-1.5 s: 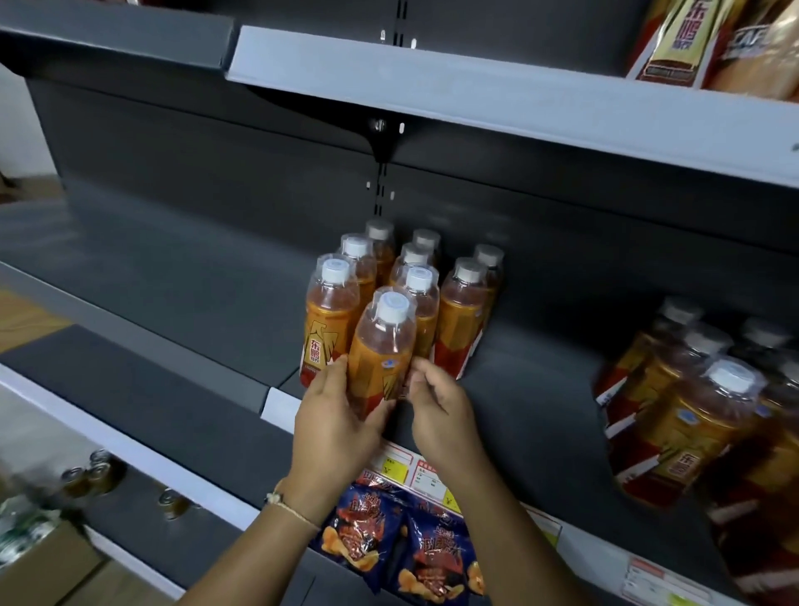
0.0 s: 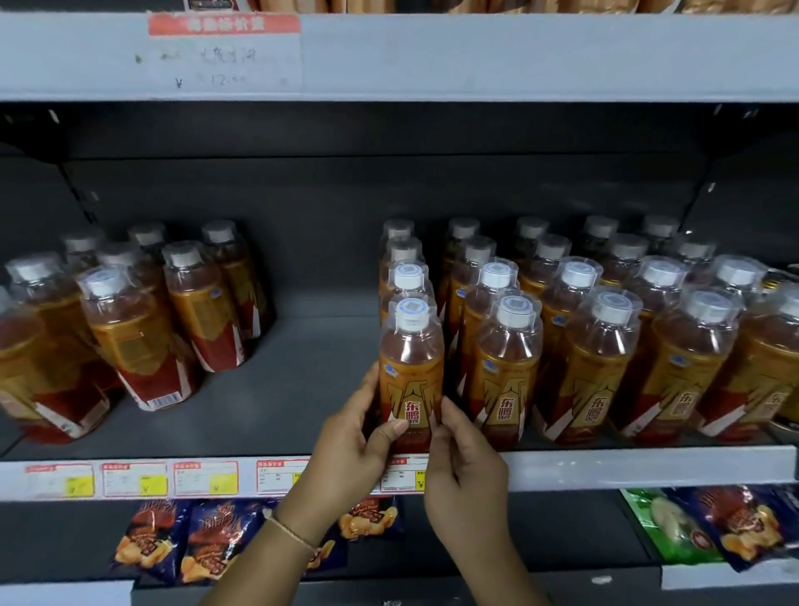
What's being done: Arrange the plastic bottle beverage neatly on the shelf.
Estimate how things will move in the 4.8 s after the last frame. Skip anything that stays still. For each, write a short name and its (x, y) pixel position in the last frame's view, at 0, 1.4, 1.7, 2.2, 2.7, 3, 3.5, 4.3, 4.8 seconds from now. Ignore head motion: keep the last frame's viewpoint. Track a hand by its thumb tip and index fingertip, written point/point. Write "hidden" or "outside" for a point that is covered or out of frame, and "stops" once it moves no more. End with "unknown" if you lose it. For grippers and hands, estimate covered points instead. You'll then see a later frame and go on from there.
amber drink bottle with clear cap: (135, 340) (135, 340) (135, 340) (152, 340) (276, 334) (316, 306) (334, 280) (341, 279) (333, 241)
left hand: (404, 420)/(384, 360) (145, 373)/(138, 332) (119, 387)/(80, 343) (105, 406)/(58, 345) (241, 388)/(257, 345) (292, 355)/(301, 325) (315, 337)/(328, 302) (298, 333)/(317, 297) (151, 371)/(155, 330)
right hand: (435, 433)/(438, 393) (246, 372)/(246, 342) (154, 363)/(174, 333) (127, 393)/(177, 341) (271, 383)/(294, 324) (325, 351)/(344, 315) (324, 331)/(352, 307) (340, 332)/(356, 296) (205, 329)/(230, 293)

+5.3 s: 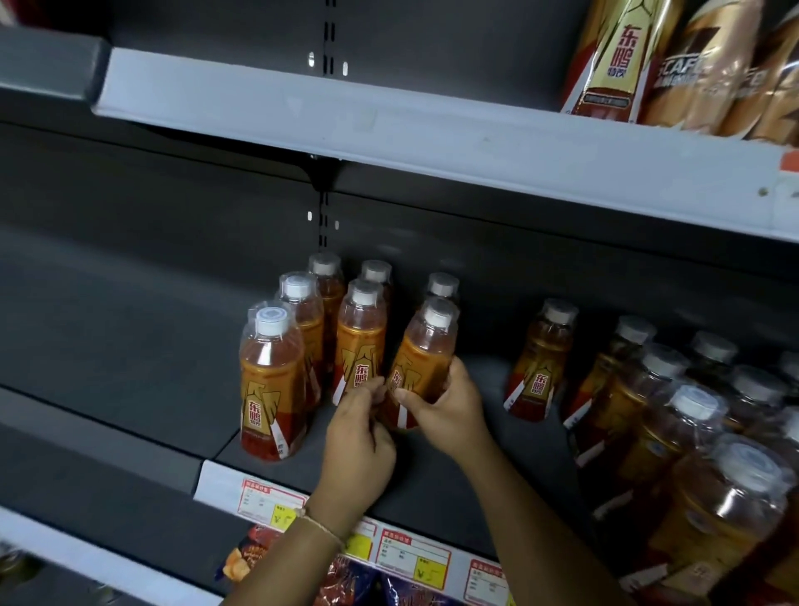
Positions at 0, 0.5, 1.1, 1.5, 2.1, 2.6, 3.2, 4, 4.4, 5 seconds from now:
amber drink bottle with clear cap: (421, 362) (483, 392) (539, 391) (551, 389) (549, 389) (564, 357) stops
amber drink bottle with clear cap: (441, 291) (441, 291) (441, 291) (441, 291) (441, 291) (441, 291) (441, 338) (521, 425) (543, 428) (562, 425)
left hand: (365, 425)/(380, 379) (443, 433)/(473, 412) (490, 443)/(533, 406) (492, 445)/(536, 403) (499, 436)/(516, 394) (406, 386)/(408, 347) (401, 371)/(397, 336) (447, 451)/(497, 438) (476, 473)/(511, 422) (497, 478)/(524, 419)
right hand: (395, 396)/(421, 359) (467, 426)/(494, 369) (534, 444)/(553, 400) (529, 452)/(569, 404) (535, 448)/(569, 400) (457, 370)/(474, 340) (413, 363)/(438, 348) (473, 441)/(529, 400) (522, 457)/(541, 436) (554, 460)/(571, 433)

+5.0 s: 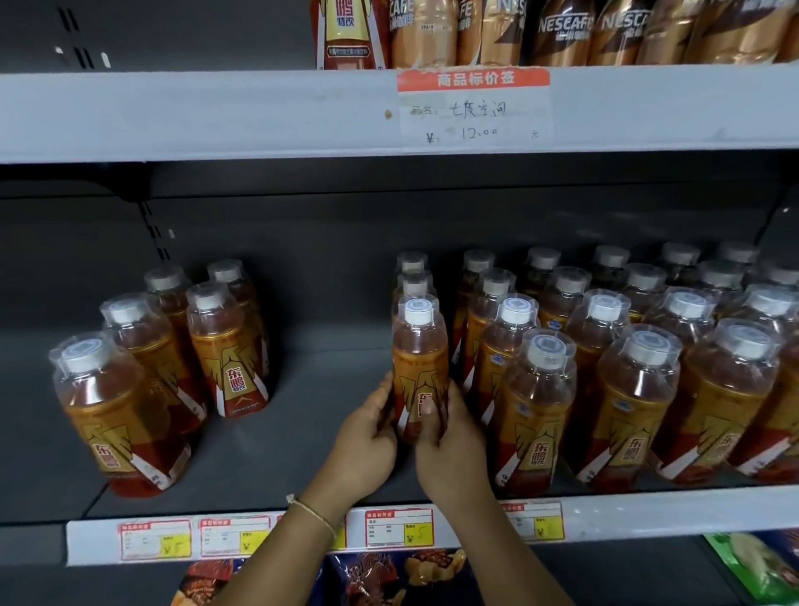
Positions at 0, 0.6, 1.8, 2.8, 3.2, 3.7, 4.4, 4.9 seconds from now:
amber drink bottle with clear cap: (419, 366) (422, 366) (415, 344) stops
amber drink bottle with clear cap: (226, 349) (226, 349) (218, 342) (349, 415) (422, 415) (429, 412) stops
left hand: (386, 431)/(401, 370) (392, 432)/(400, 372) (235, 432)/(185, 365) (304, 426)/(333, 424) (401, 447)/(421, 445) (413, 446)/(421, 423) (374, 434)/(384, 411) (242, 405)/(200, 353)
right hand: (427, 399)/(443, 369) (437, 401)/(450, 372) (218, 380)/(226, 339) (343, 461)/(367, 398) (424, 467)/(449, 411) (454, 472)/(462, 420) (436, 470)/(451, 428) (301, 371)/(301, 336)

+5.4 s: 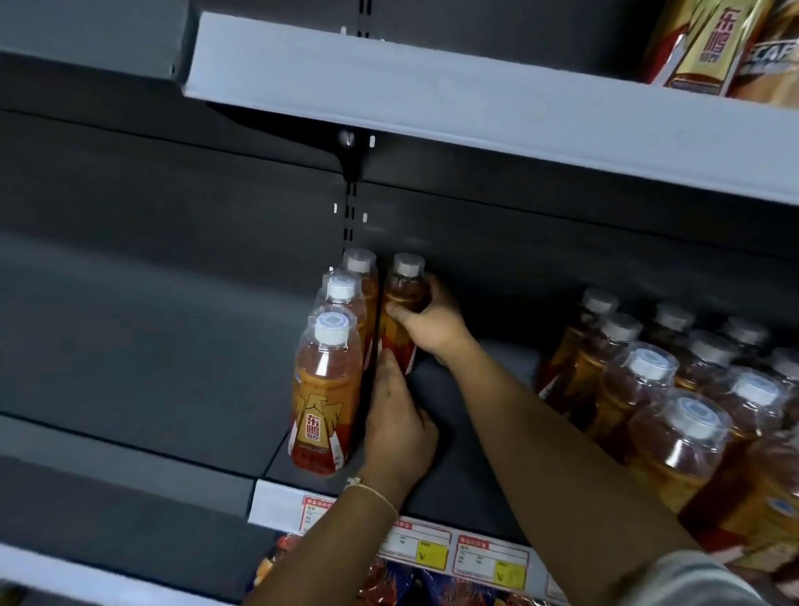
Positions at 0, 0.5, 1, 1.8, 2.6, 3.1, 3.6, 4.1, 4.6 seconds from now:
amber drink bottle with clear cap: (402, 312) (444, 338) (479, 348) (507, 337) (516, 297) stops
amber drink bottle with clear cap: (325, 392) (325, 392) (325, 392) (325, 392) (325, 392) (326, 374) (357, 396) (491, 382) (513, 364)
left hand: (412, 405)/(384, 340) (422, 396)/(406, 352) (453, 404)/(470, 368) (464, 397)/(484, 356) (457, 382)/(476, 345) (334, 395)/(345, 342) (315, 417)/(347, 404) (457, 378)/(494, 403) (491, 360)/(521, 379)
right hand: (386, 306)/(405, 279) (416, 312)/(468, 305) (462, 332)/(506, 325) (498, 401)/(495, 361) (496, 389)/(503, 354) (377, 381)/(372, 356) (346, 446)/(373, 380) (478, 414)/(501, 380) (495, 406)/(530, 377)

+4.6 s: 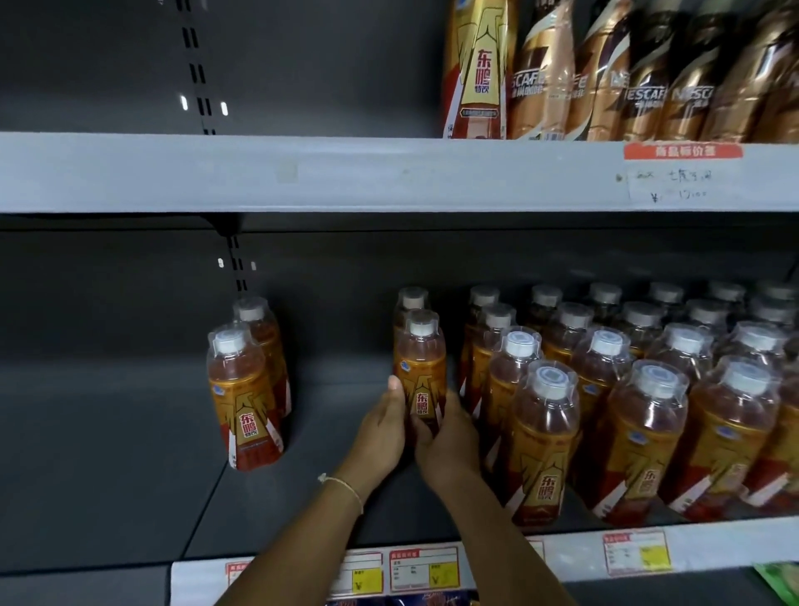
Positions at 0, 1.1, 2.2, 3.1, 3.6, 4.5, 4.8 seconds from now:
amber drink bottle with clear cap: (419, 372) (425, 369) (417, 333) stops
amber drink bottle with clear cap: (243, 397) (243, 397) (312, 412) (432, 405) (430, 383) stops
amber drink bottle with clear cap: (262, 344) (262, 344) (262, 344) (262, 344) (262, 344) (263, 358) (261, 361)
left hand: (394, 374)/(430, 384) (393, 375)/(408, 379) (287, 430)/(323, 431) (408, 423)/(433, 418) (378, 409)/(410, 410) (246, 405)/(251, 378) (256, 414)/(270, 379)
right hand: (416, 415)/(444, 379) (426, 404)/(449, 375) (337, 471)/(323, 418) (436, 475)/(459, 408) (441, 455)/(444, 404) (290, 384)/(293, 362) (296, 380)/(293, 363)

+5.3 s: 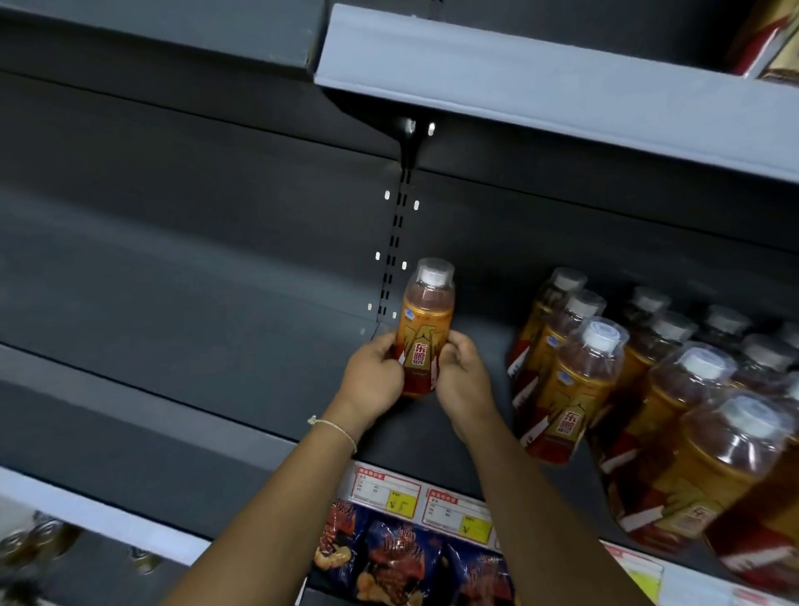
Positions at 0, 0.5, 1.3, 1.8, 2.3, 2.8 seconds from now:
amber drink bottle with clear cap: (423, 326) (501, 412) (591, 441) (583, 436) (595, 443) (597, 447)
left hand: (399, 370)/(426, 343) (472, 475)/(505, 438) (543, 499)/(562, 446) (530, 501)/(541, 438) (532, 517)/(543, 445) (569, 537)/(582, 485)
right hand: (447, 345)/(435, 329) (526, 451)/(521, 405) (592, 529)/(610, 452) (587, 541)/(597, 454) (595, 550)/(588, 462) (584, 545)/(573, 474)

